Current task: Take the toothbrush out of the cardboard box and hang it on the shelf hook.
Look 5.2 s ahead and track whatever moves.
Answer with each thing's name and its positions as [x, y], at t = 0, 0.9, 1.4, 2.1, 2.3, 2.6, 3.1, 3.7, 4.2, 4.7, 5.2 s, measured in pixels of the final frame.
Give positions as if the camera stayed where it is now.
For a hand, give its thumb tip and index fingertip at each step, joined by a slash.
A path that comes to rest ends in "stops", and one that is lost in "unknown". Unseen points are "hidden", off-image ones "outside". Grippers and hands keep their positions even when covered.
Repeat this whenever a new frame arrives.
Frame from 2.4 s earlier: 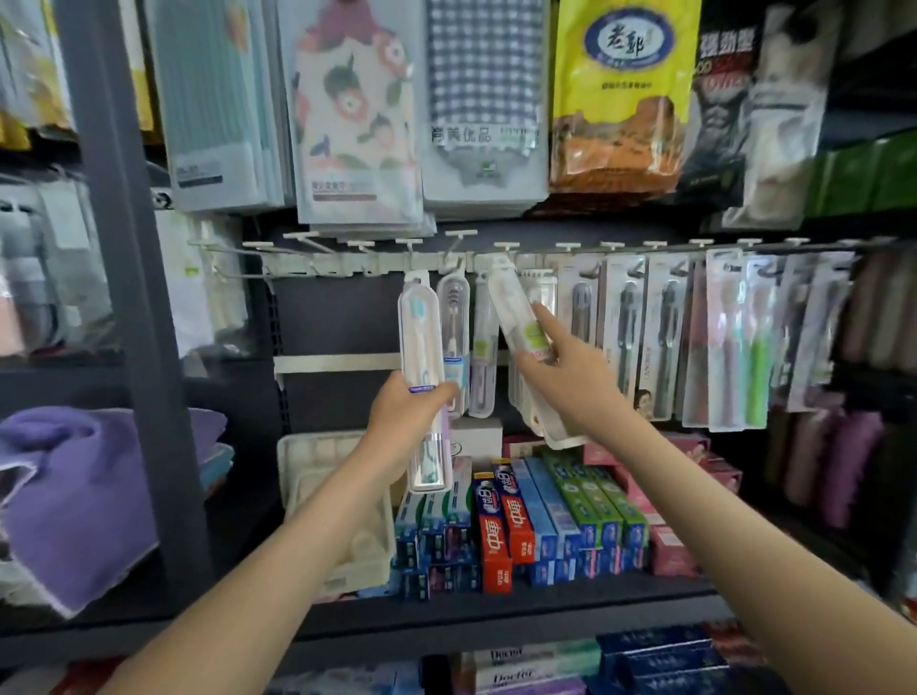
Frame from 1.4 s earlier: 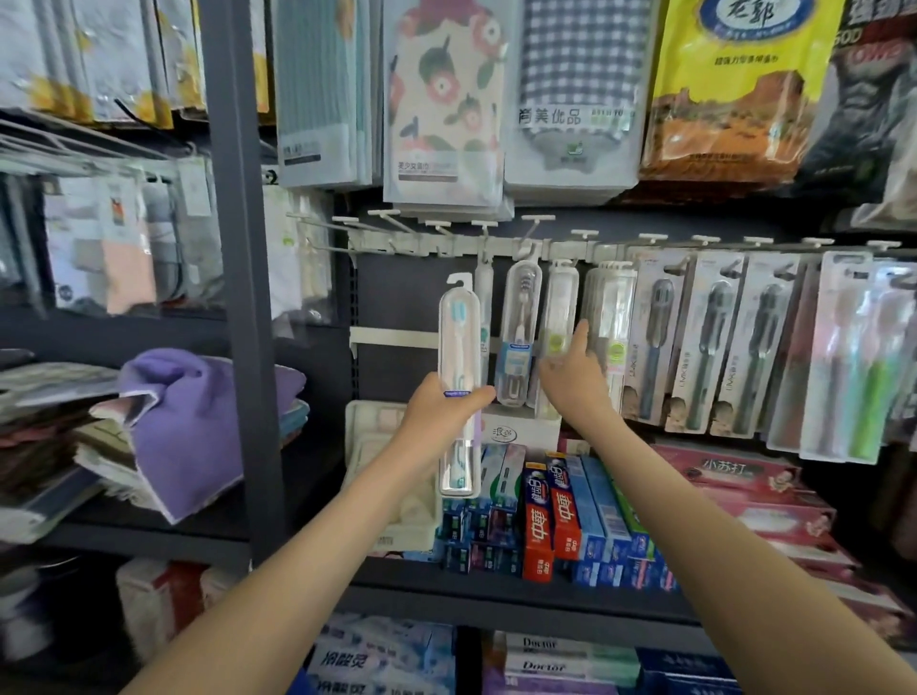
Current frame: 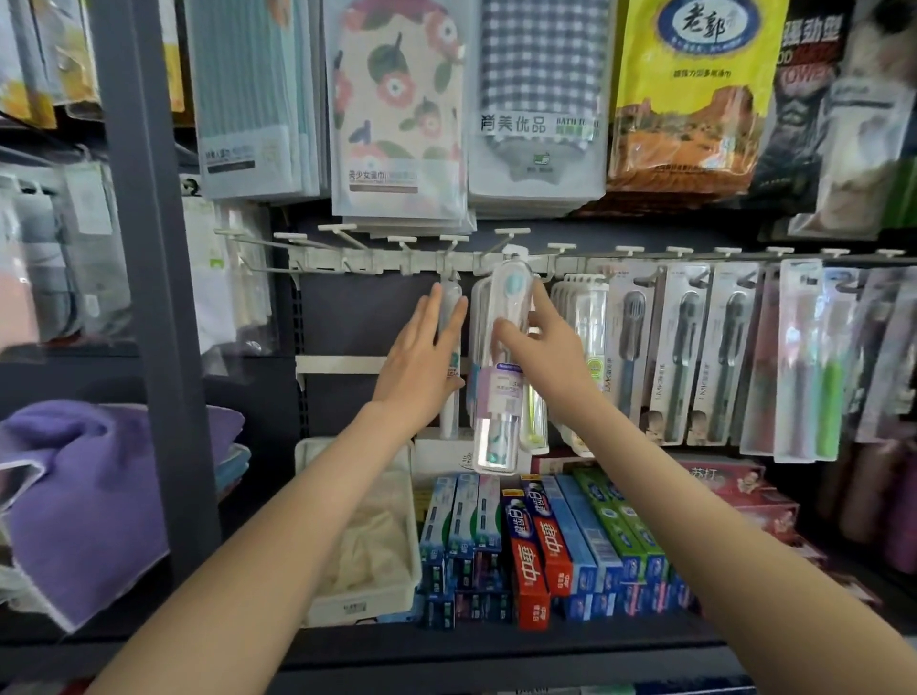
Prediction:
left hand: [459, 374]/[457, 292] [451, 395]/[445, 326] outside outside outside outside outside outside outside outside outside
right hand: [499, 318]/[525, 268] [484, 355]/[516, 307] outside/[552, 671] outside outside outside outside outside outside outside outside

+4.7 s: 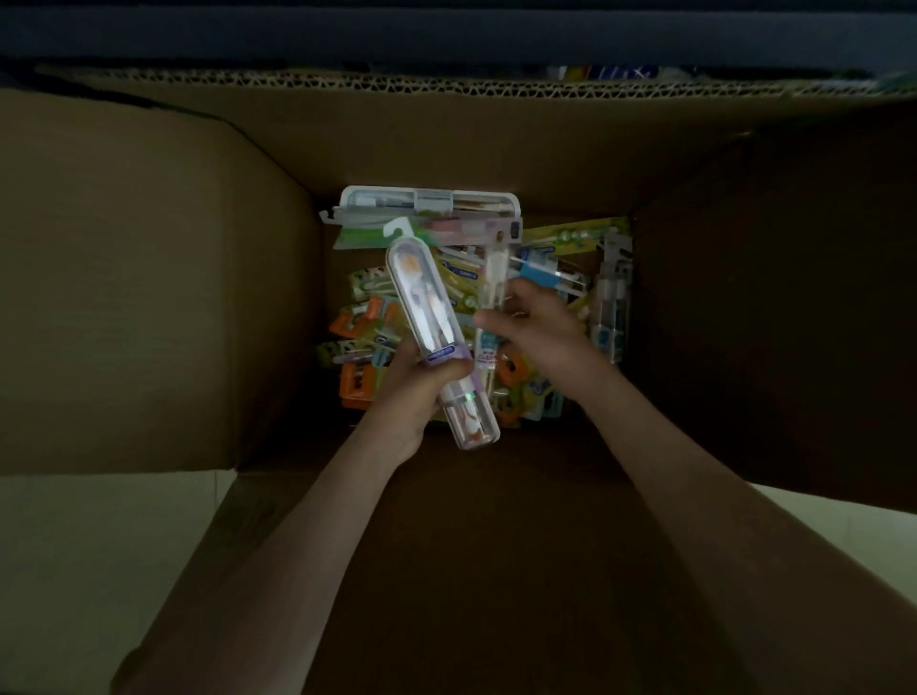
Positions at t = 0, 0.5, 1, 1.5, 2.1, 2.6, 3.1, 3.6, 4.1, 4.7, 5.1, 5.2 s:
orange toothbrush in clear case with purple label: [441, 341] [380, 333] [368, 341] hidden hidden hidden hidden hidden hidden hidden hidden hidden
cream toothbrush in slim clear tube: [490, 327] [440, 344] [443, 345] hidden hidden hidden hidden hidden hidden hidden hidden hidden
left hand: [472, 362]/[460, 326] [433, 348]/[403, 314] [431, 353]/[406, 320] unknown
right hand: [473, 310]/[482, 309] [411, 295]/[422, 284] [394, 308]/[410, 324] unknown

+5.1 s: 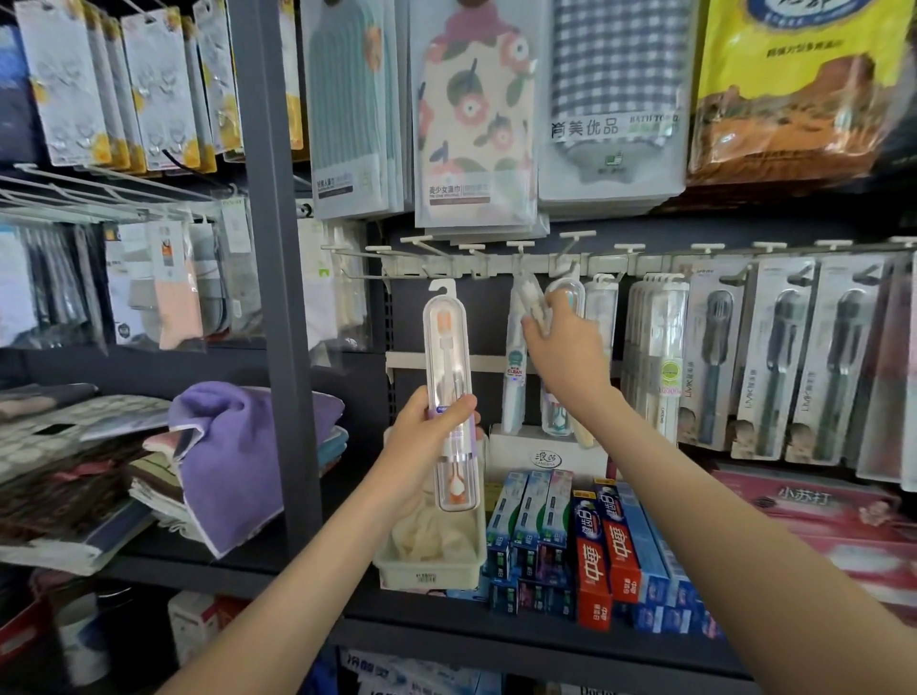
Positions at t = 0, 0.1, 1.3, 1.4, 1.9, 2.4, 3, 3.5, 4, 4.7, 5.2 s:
orange toothbrush in clear case with purple label: [451, 401] [451, 401] [594, 372] [588, 369] [572, 368] [598, 369] [590, 379] [589, 371] [591, 367] [555, 359] hidden
cream toothbrush in slim clear tube: [553, 361] [552, 362] [520, 369] [520, 369] [520, 369] [520, 369] [520, 369] [520, 369] [520, 369] [520, 369] hidden
left hand: [470, 397]/[466, 388] [470, 395]/[466, 388] [530, 342]/[508, 276] [534, 344]/[513, 270] [529, 356]/[520, 276] [517, 353]/[520, 276] [516, 349]/[521, 271] [512, 347]/[522, 273] [511, 348]/[520, 273] [526, 355]/[528, 286] outside
right hand: [529, 315]/[544, 307] [529, 319]/[543, 315] [573, 302]/[609, 255] [571, 297]/[604, 252] [560, 306]/[591, 257] [569, 303]/[589, 265] [564, 314]/[583, 247] [558, 292]/[570, 245] [559, 282]/[569, 256] [549, 333]/[579, 272] outside

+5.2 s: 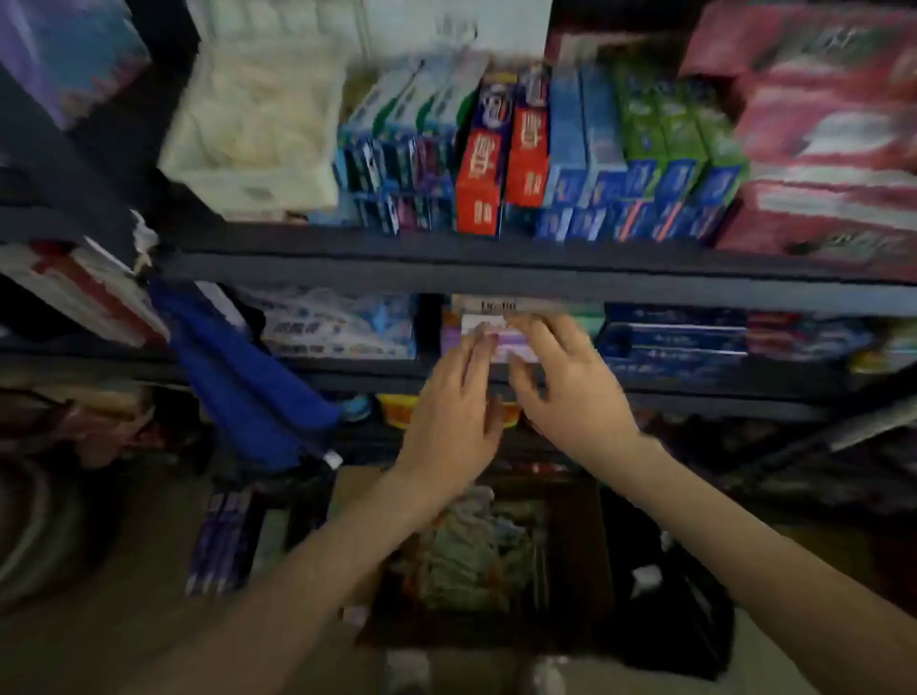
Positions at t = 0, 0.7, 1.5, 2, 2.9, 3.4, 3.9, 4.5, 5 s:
green toothbrush in pink blister pack: hidden [457, 504] [448, 514] [436, 548] [438, 539] [460, 513] [530, 422] outside outside
toothbrush in white case with green label: hidden [452, 498] [452, 498] [452, 498] [470, 529] [494, 507] [565, 402] outside outside
left hand: [498, 399]/[489, 336] [450, 570]/[460, 535] [446, 556]/[440, 525] [438, 555]/[439, 540] [444, 549]/[426, 543] [480, 519]/[466, 513] [563, 411]/[533, 385] outside outside
right hand: [511, 353]/[508, 314] [521, 567]/[513, 538] [483, 531]/[477, 505] [470, 546]/[464, 538] [496, 545]/[494, 524] [497, 556]/[483, 549] [543, 436]/[543, 398] outside unknown

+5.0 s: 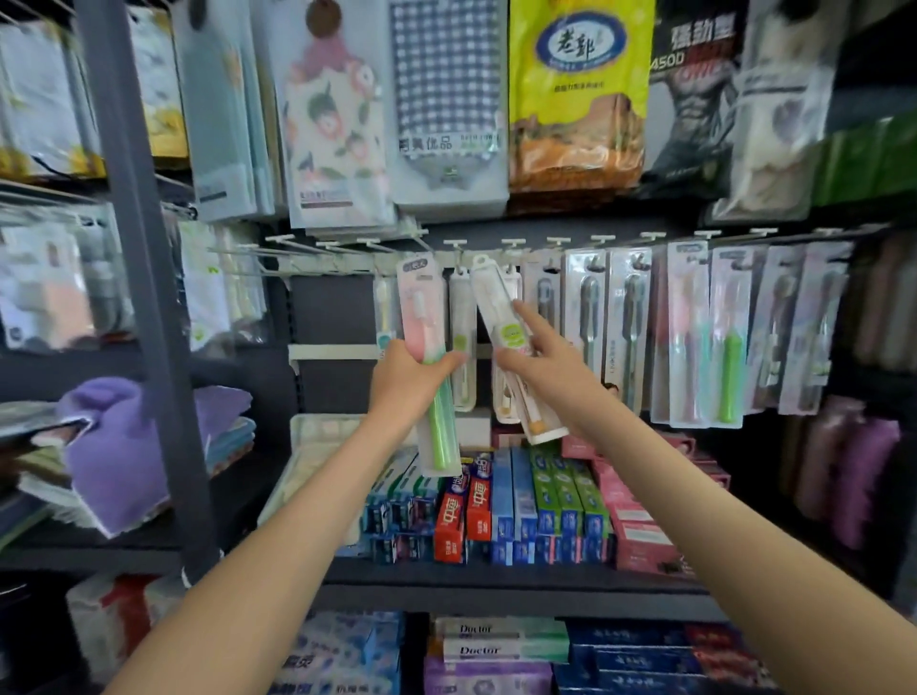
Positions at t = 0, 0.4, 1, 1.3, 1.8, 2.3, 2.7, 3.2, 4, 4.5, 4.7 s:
green toothbrush in pink blister pack: [428, 364] [402, 350] [385, 375] [433, 383] [658, 395] [821, 383] [808, 385] [813, 349] [763, 347] [758, 347] [746, 349]
toothbrush in white case with green label: [514, 348] [479, 334] [464, 344] stops
left hand: [461, 348]/[426, 358] [433, 333]/[396, 340] [418, 350]/[384, 356] [462, 369]/[434, 369] [676, 400]/[643, 379] [737, 372]/[728, 308] [729, 380]/[724, 315] [724, 376]/[720, 305] [681, 355]/[716, 297] [686, 350]/[699, 287] [671, 352]/[673, 287]
right hand: [495, 347]/[514, 294] [464, 332]/[487, 293] [457, 348]/[486, 319] [477, 349]/[475, 348] [652, 377]/[650, 369] [819, 351]/[819, 324] [812, 355]/[817, 324] [814, 322]/[829, 275] [766, 321]/[774, 272] [760, 312]/[762, 266] [747, 315]/[747, 269]

